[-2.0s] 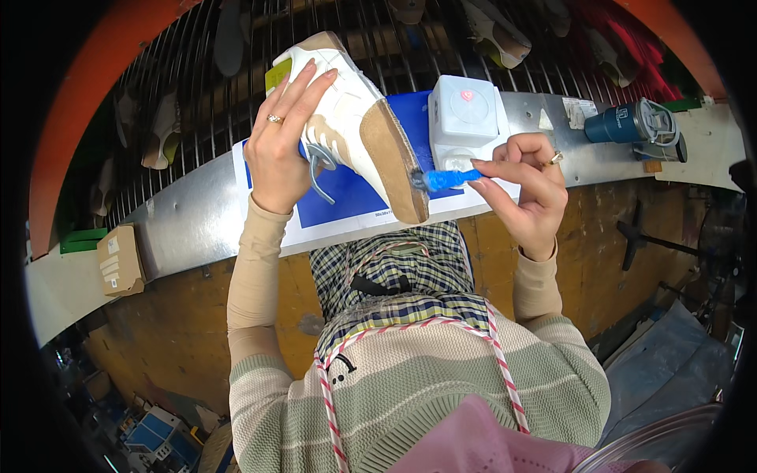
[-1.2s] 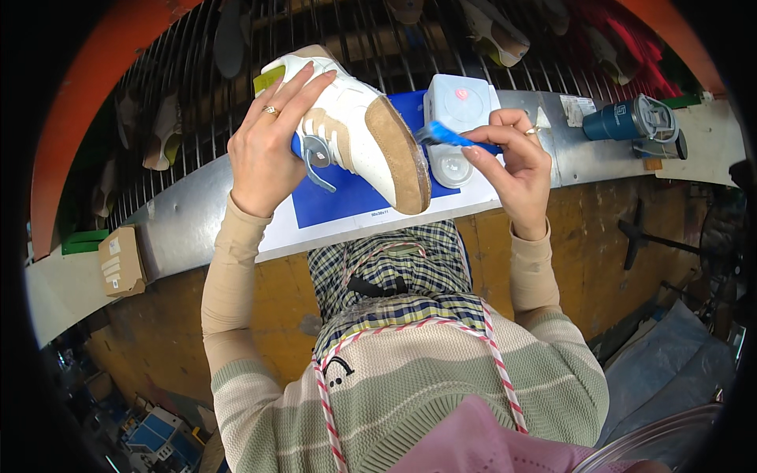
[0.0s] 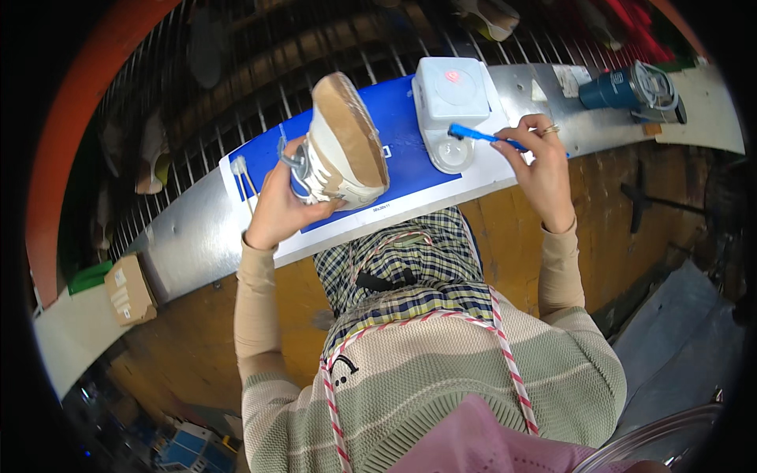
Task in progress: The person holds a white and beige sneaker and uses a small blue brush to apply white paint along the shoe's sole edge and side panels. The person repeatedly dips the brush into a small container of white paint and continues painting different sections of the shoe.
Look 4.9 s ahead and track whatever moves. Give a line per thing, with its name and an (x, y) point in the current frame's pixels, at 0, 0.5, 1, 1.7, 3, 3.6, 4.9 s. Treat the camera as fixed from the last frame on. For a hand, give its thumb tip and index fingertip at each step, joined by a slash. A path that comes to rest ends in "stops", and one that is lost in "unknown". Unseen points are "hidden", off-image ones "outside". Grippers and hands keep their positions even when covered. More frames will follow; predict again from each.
white and beige sneaker: (343, 144) (317, 151) (367, 147) (374, 152) (376, 139) (381, 153) (348, 166)
small blue brush: (483, 137) (473, 157) (443, 124) (427, 65) (430, 93) (436, 84) (415, 141)
left hand: (342, 203)/(316, 137) (344, 200)/(273, 136) (357, 187)/(324, 117) (381, 231)/(335, 128) (352, 163)/(332, 107) (373, 193)/(328, 115) (271, 178)/(310, 134)
right hand: (497, 146)/(503, 137) (482, 161)/(488, 157) (456, 143)/(451, 139) (450, 89)/(460, 65) (449, 123)/(447, 108) (458, 106)/(469, 83) (437, 155)/(434, 138)

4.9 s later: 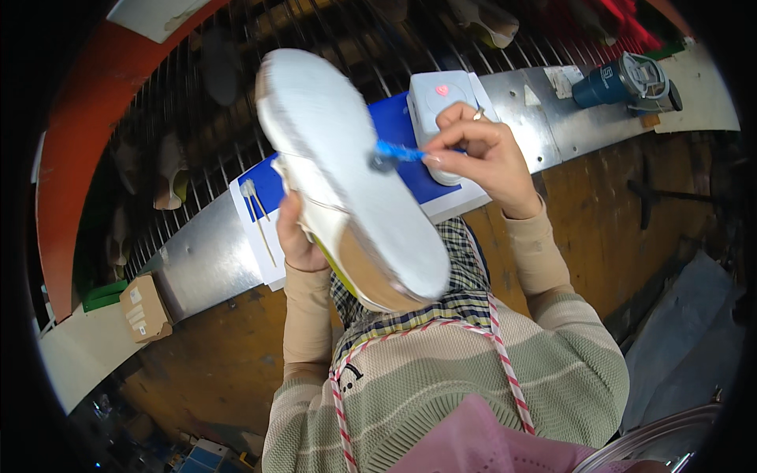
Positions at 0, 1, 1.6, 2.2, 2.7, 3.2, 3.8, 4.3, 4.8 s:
white and beige sneaker: (349, 183) (366, 185) (342, 190) (331, 201) (328, 206) (330, 214) (333, 221) (331, 238) (331, 251)
small blue brush: (408, 155) (469, 181) (415, 153) (400, 144) (450, 193) (402, 169) (419, 183) (410, 189) (337, 222)
left hand: (278, 197)/(312, 155) (321, 183)/(327, 155) (313, 188)/(312, 152) (301, 198)/(308, 162) (291, 192)/(299, 158) (291, 199)/(302, 165) (282, 196)/(309, 170) (294, 203)/(333, 178) (332, 219)/(377, 205)
right hand: (429, 166)/(426, 151) (474, 182)/(470, 187) (439, 169)/(443, 149) (430, 152)/(434, 131) (470, 200)/(474, 184) (433, 179)/(440, 155) (448, 183)/(444, 158) (442, 183)/(428, 148) (361, 194)/(332, 173)

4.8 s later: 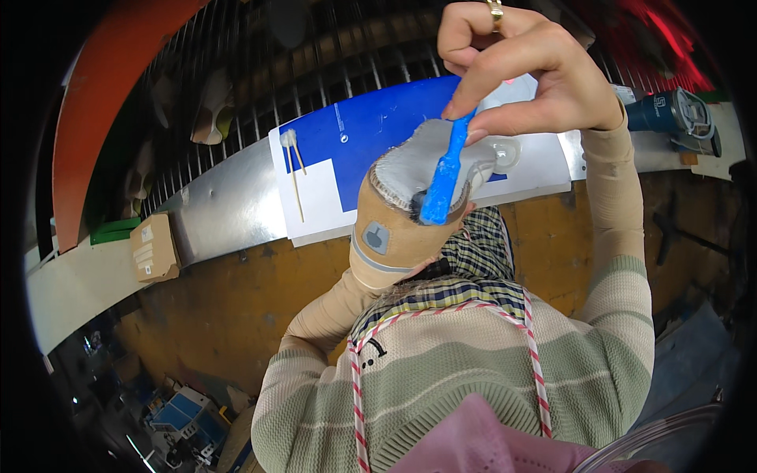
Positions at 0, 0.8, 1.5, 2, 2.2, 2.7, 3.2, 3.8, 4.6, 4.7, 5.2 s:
white and beige sneaker: (414, 201) (370, 167) (346, 137) (382, 65) (375, 18) (390, 20) (386, 13) stops
white and beige sneaker: (287, 20) (287, 20) (287, 20) (287, 20) (287, 20) (287, 20) (287, 20) (294, 83) (315, 197) (313, 192) (315, 175)
small blue brush: (450, 166) (428, 195) (413, 219) (488, 36) (482, 38) (480, 42) (477, 49) (468, 51) (414, 136) (412, 141) (425, 135)
left hand: (401, 177)/(449, 173) (379, 160)/(432, 151) (354, 136)/(404, 115) (367, 90)/(398, 71) (358, 41)/(385, 27) (381, 54)/(398, 45) (304, 57)/(316, 58) (277, 18)/(284, 11) (261, 245)/(285, 239) (266, 259)/(283, 234) (349, 209)/(339, 191)
right hand: (479, 144)/(458, 116) (482, 193)/(475, 151) (447, 189)/(450, 178) (494, 43)/(498, 41) (490, 47)/(493, 46) (491, 51)/(495, 52) (489, 55)/(494, 57) (486, 61)/(486, 54) (388, 149)/(361, 139) (387, 148)/(362, 141) (400, 140)/(376, 133)

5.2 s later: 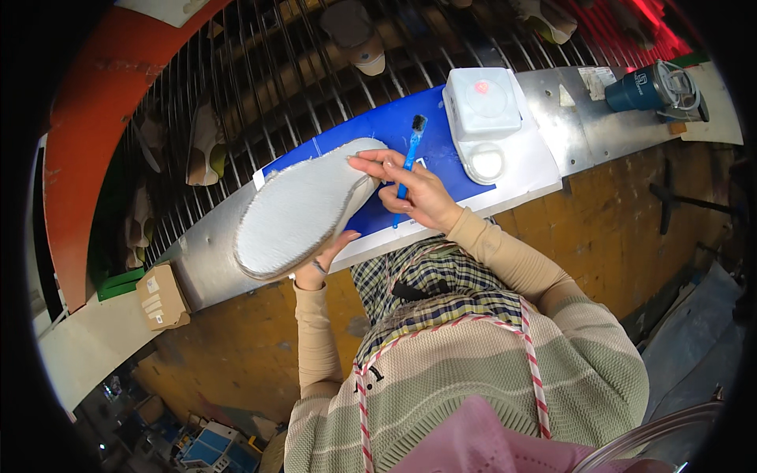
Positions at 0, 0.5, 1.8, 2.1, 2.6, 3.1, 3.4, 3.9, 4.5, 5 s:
white and beige sneaker: (307, 210) (313, 214) (316, 221) (359, 197) (350, 198) (337, 192) (339, 191) (343, 192) (353, 194) (337, 186)
small blue brush: (412, 151) (452, 89) (508, 176) (472, 108) (404, 83) (419, 81) (427, 21) (430, 49) (413, 95) (425, 122)
left hand: (347, 236)/(334, 220) (333, 229)/(307, 192) (294, 208)/(239, 182) (342, 193)/(304, 180) (349, 196)/(326, 196) (349, 193)/(352, 207) (345, 192)/(363, 212) (347, 190)/(362, 207) (362, 187)/(338, 183) (342, 185)/(331, 185)
right hand: (388, 161)/(362, 157) (428, 116)/(418, 108) (517, 175)/(511, 181) (484, 127)/(469, 117) (413, 93)/(412, 61) (426, 110)/(423, 86) (454, 43)/(456, 26) (463, 63)/(465, 36) (426, 122)/(423, 99) (440, 144)/(434, 126)

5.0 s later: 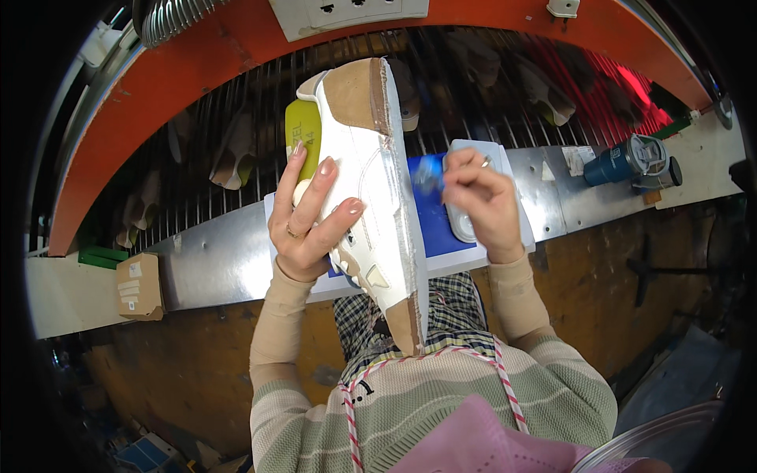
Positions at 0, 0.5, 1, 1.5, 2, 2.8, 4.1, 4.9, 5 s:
small blue brush: (433, 173) (442, 113) (442, 118) (446, 152) (441, 124) (444, 168) (452, 206) (477, 138) (486, 127)
left hand: (361, 209)/(361, 200) (363, 212)/(376, 208) (366, 211)/(376, 204) (363, 209)/(369, 202) (364, 210)/(373, 202) (373, 201)/(369, 183) (361, 192)/(363, 167) (363, 192)/(372, 166) (365, 192)/(376, 165)
right hand: (441, 191)/(439, 176) (458, 125)/(460, 108) (460, 135)/(464, 120) (464, 162)/(466, 143) (463, 140)/(470, 121) (448, 198)/(450, 176) (473, 208)/(474, 187) (456, 192)/(460, 144) (434, 198)/(451, 124)

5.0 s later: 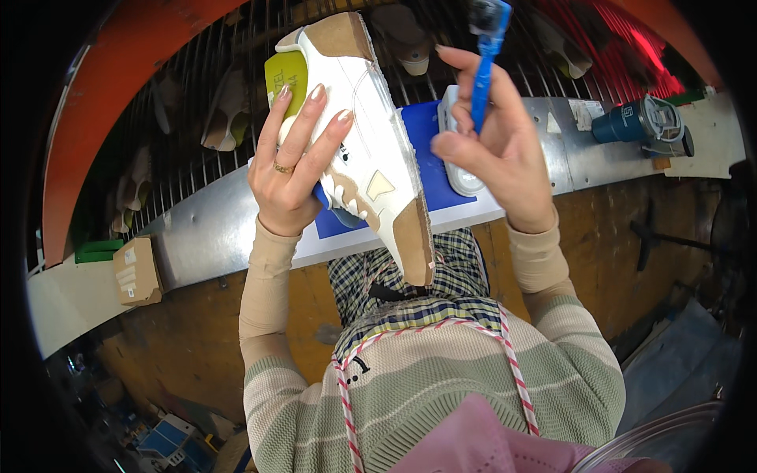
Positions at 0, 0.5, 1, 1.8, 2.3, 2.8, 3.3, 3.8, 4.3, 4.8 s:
white and beige sneaker: (357, 148) (355, 157) (360, 158) (368, 128) (372, 149) (367, 154) (367, 170) (364, 159) (364, 159) (366, 175)
small blue brush: (485, 69) (485, 144) (491, 183) (464, 180) (446, 138) (450, 163) (453, 199) (431, 162) (451, 145) (441, 181)
left hand: (344, 147)/(351, 116) (332, 148)/(334, 113) (336, 150)/(330, 114) (344, 122)/(341, 81) (332, 141)/(345, 103) (336, 148)/(333, 104) (342, 175)/(336, 125) (334, 177)/(331, 127) (324, 188)/(321, 133) (350, 223)/(343, 167)
right hand: (422, 152)/(440, 65) (479, 178)/(482, 141) (496, 189)/(501, 183) (472, 197)/(478, 177) (466, 156)/(473, 137) (469, 175)/(471, 151) (463, 201)/(466, 178) (428, 175)/(433, 154) (465, 157)/(467, 136) (459, 172)/(460, 149)

